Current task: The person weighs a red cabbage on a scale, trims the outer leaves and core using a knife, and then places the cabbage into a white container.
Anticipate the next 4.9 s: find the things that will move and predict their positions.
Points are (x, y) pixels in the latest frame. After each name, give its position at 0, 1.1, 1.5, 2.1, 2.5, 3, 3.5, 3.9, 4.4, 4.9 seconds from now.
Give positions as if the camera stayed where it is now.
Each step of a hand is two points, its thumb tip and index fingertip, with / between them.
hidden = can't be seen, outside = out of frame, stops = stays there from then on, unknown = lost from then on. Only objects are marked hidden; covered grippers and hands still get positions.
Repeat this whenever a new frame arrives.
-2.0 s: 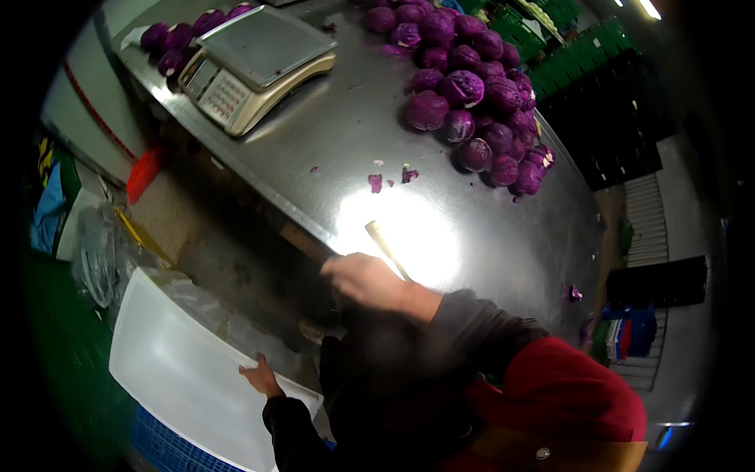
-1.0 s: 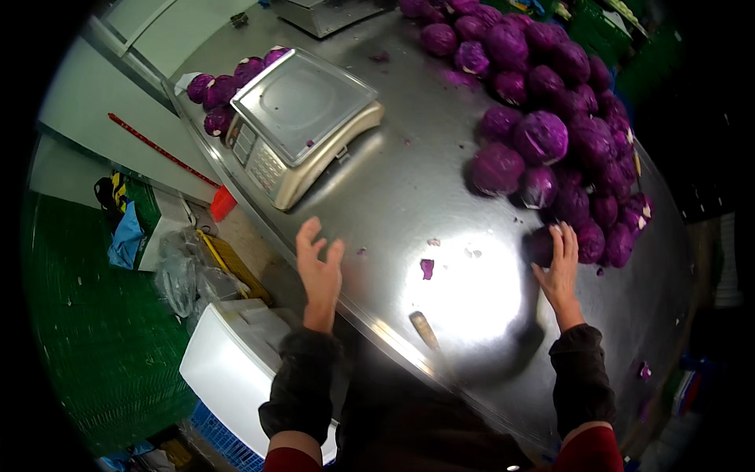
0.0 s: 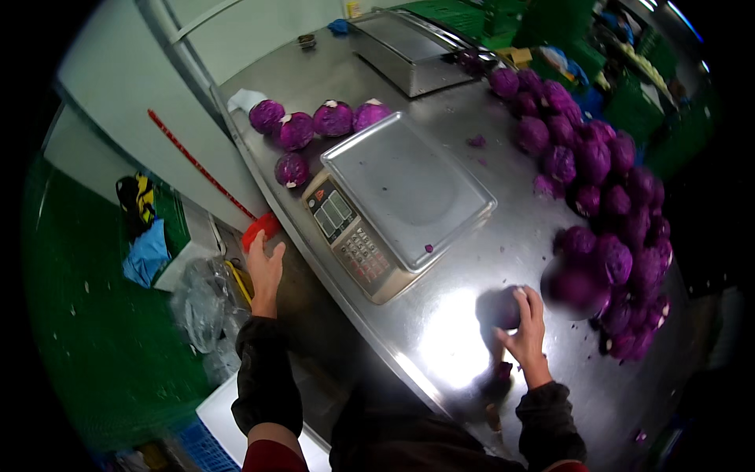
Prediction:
dark red cabbage: (501, 308) (442, 223) (442, 223) (442, 223) (442, 223) (410, 221) (318, 213) (321, 207) stops
bright purple cabbage: (373, 116) (373, 116) (373, 116) (373, 116) (373, 116) (373, 116) (383, 121) (378, 124) (382, 126) (523, 383)
digital weighing scale: (399, 203) (398, 202) (422, 217) (460, 246) stops
knife with wooden handle: (495, 425) (495, 425) (495, 425) (495, 425) (495, 425) (495, 425) (495, 425) (495, 425) (506, 415) (518, 405)
left hand: (278, 242)/(258, 227) (337, 140)/(343, 149) (358, 162)/(362, 168) (389, 186)/(386, 187) (327, 167)/(331, 155) (318, 172)/(323, 157) (374, 128)/(374, 100) (384, 123)/(384, 97) (364, 124)/(373, 108) (488, 392)/(541, 351)
right hand: (499, 330)/(517, 293) (421, 244)/(474, 212) (469, 267)/(475, 271) (524, 307)/(532, 307) (508, 293)/(556, 293) (383, 234)/(433, 200) (303, 233)/(324, 198) (451, 347)/(465, 342) (497, 405)/(509, 421) (504, 401)/(504, 397)

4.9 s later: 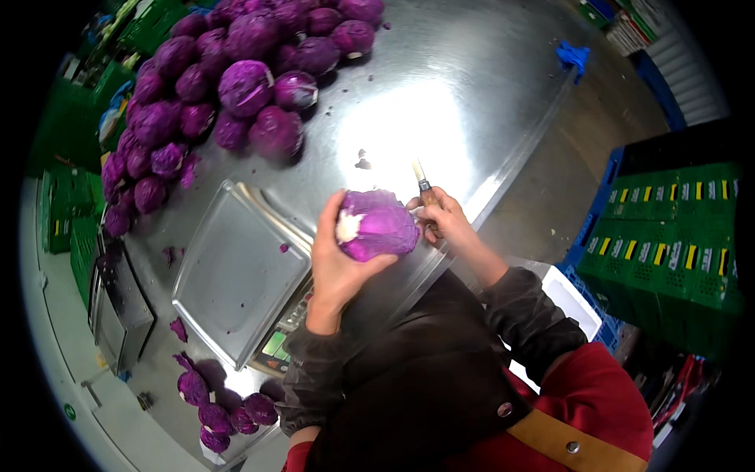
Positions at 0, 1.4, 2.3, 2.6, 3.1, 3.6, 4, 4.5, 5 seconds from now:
bright purple cabbage: (375, 225) (403, 205) (390, 233) (391, 232) (387, 233) (386, 235) (390, 236) (391, 227) (400, 211)
knife with wooden handle: (425, 189) (410, 201) (443, 205) (404, 225) (408, 198) (399, 209) (401, 205) (403, 200) (396, 194)
left hand: (394, 257)/(340, 192) (414, 227)/(382, 190) (403, 261)/(364, 220) (403, 258)/(366, 216) (399, 260)/(361, 221) (402, 257)/(366, 217) (395, 267)/(370, 219) (417, 246)/(366, 211) (418, 228)/(379, 191)
right hand: (419, 208)/(416, 202) (424, 222)/(440, 199) (430, 207)/(430, 202) (415, 246)/(425, 217) (410, 210)/(417, 202) (402, 222)/(413, 204) (419, 166)/(429, 171) (402, 227)/(418, 203) (413, 213)/(416, 193)

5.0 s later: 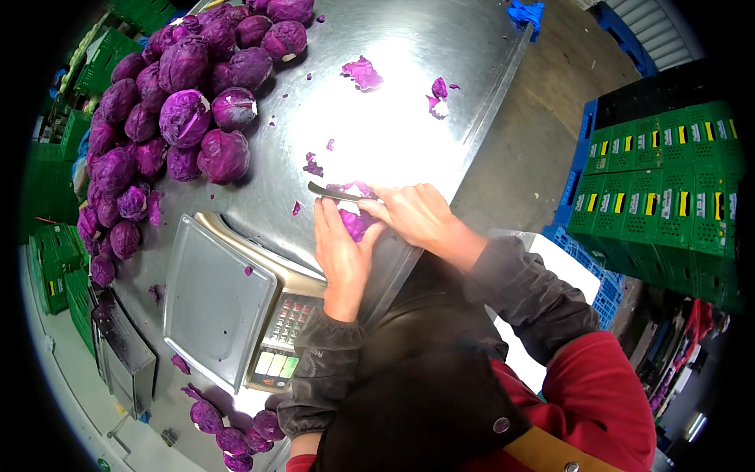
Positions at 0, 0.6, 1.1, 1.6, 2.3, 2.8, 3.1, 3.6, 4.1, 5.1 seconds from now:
bright purple cabbage: (355, 210) (353, 227) (349, 230) (352, 228) (351, 224) (323, 222) (313, 227) (322, 227) (357, 235) (364, 247)
knife with wooden handle: (342, 196) (342, 217) (343, 234) (370, 197) (419, 197) (423, 165) (397, 141) (355, 178) (373, 206) (388, 227)
left hand: (379, 224)/(329, 194) (375, 246)/(324, 223) (369, 243)/(324, 213) (373, 244)/(325, 211) (378, 238)/(318, 210) (298, 227)/(309, 210) (278, 252)/(299, 210) (300, 242)/(296, 210) (376, 254)/(329, 213) (385, 264)/(340, 228)
right hand: (367, 210)/(369, 188) (355, 167)/(375, 163) (372, 244)/(361, 215) (365, 226)/(366, 209) (400, 207)/(413, 191) (425, 185)/(430, 173) (381, 152)/(396, 137) (368, 235)/(356, 192) (411, 232)/(404, 211) (382, 249)/(385, 234)

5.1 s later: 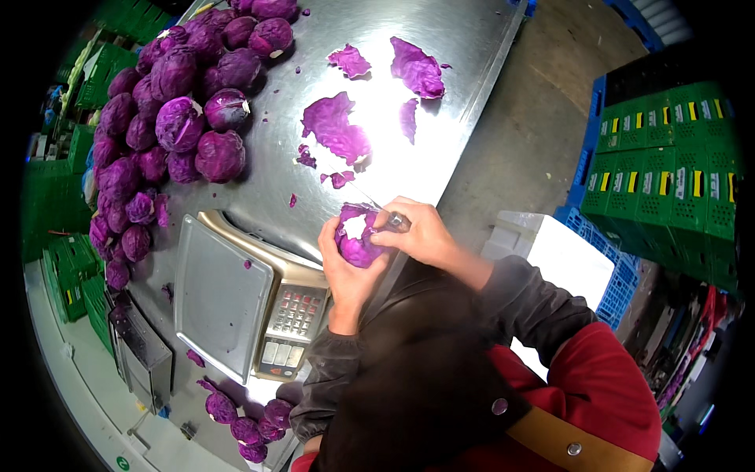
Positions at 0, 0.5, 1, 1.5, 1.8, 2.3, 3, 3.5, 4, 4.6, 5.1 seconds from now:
bright purple cabbage: (361, 236) (337, 264) (329, 269) (310, 267) (220, 284) (233, 299) (223, 312) (561, 278) (509, 259) hidden hidden
knife with wooden handle: (387, 215) (325, 188) (362, 138) (383, 161) (350, 183) (326, 215) (337, 221) (337, 221) hidden hidden hidden
left hand: (382, 252)/(335, 219) (289, 285)/(310, 234) (333, 240)/(350, 231) (278, 269)/(301, 230) (225, 301)/(187, 282) (215, 341)/(191, 328) (216, 375)/(202, 358) (442, 333)/(444, 303) (510, 294)/(507, 255) (508, 297)/(514, 259) (511, 296)/(514, 260)
right hand: (376, 238)/(380, 222) (345, 209)/(350, 219) (354, 204)/(358, 202) (365, 183)/(373, 149) (372, 219)/(370, 196) (324, 245)/(308, 212) (239, 341)/(220, 286) (558, 282)/(573, 282) (510, 254)/(524, 266) (500, 240)/(511, 246) (499, 249)/(520, 250)

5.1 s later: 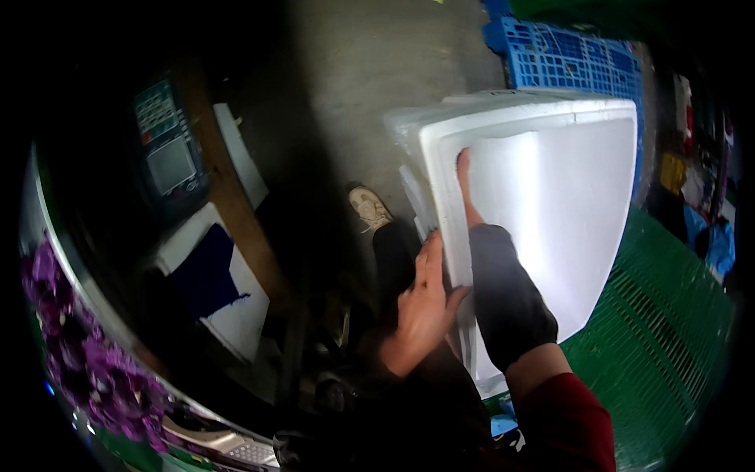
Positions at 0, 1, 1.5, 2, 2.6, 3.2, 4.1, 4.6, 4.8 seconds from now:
red cabbage with white stem: outside outside (306, 457) (302, 471) outside (203, 415) (182, 400) (182, 398) (191, 399)
knife with wooden handle: hidden (188, 397) (226, 437) (216, 430) (112, 361) (172, 407) (185, 436) (185, 434) (141, 392)
left hand: (463, 289)/(433, 232) outside (307, 455)/(307, 461) outside/(297, 471) outside/(185, 471) (234, 423)/(185, 419) (207, 409)/(168, 406) (206, 407)/(168, 402) (212, 407)/(174, 404)
right hand: (429, 164)/(462, 140) (196, 371)/(174, 356) (213, 405)/(209, 390) (215, 416)/(214, 399) (138, 349)/(140, 330) (189, 400)/(182, 382) (215, 428)/(180, 413) (207, 427)/(180, 409) (166, 393)/(159, 365)

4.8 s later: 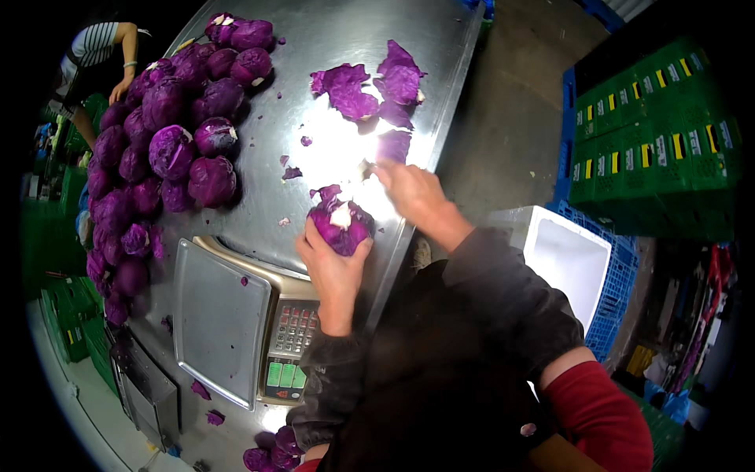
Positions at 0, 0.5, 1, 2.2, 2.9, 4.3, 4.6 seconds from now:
red cabbage with white stem: (341, 225) (326, 224) (325, 228) (332, 238) (337, 238) (325, 217) (324, 205)
knife with wooden handle: (368, 170) (331, 216) (323, 183) (366, 220) (377, 207) (330, 193) (324, 197)
left hand: (365, 240)/(309, 217) (358, 235)/(303, 220) (357, 241)/(299, 229) (361, 252)/(309, 231) (363, 256)/(311, 230) (357, 228)/(297, 202) (355, 222)/(307, 193)
right hand: (371, 193)/(378, 182) (351, 233)/(360, 206) (333, 195)/(350, 192) (363, 239)/(359, 219) (372, 226)/(357, 202) (353, 215)/(355, 177) (347, 207)/(350, 180)

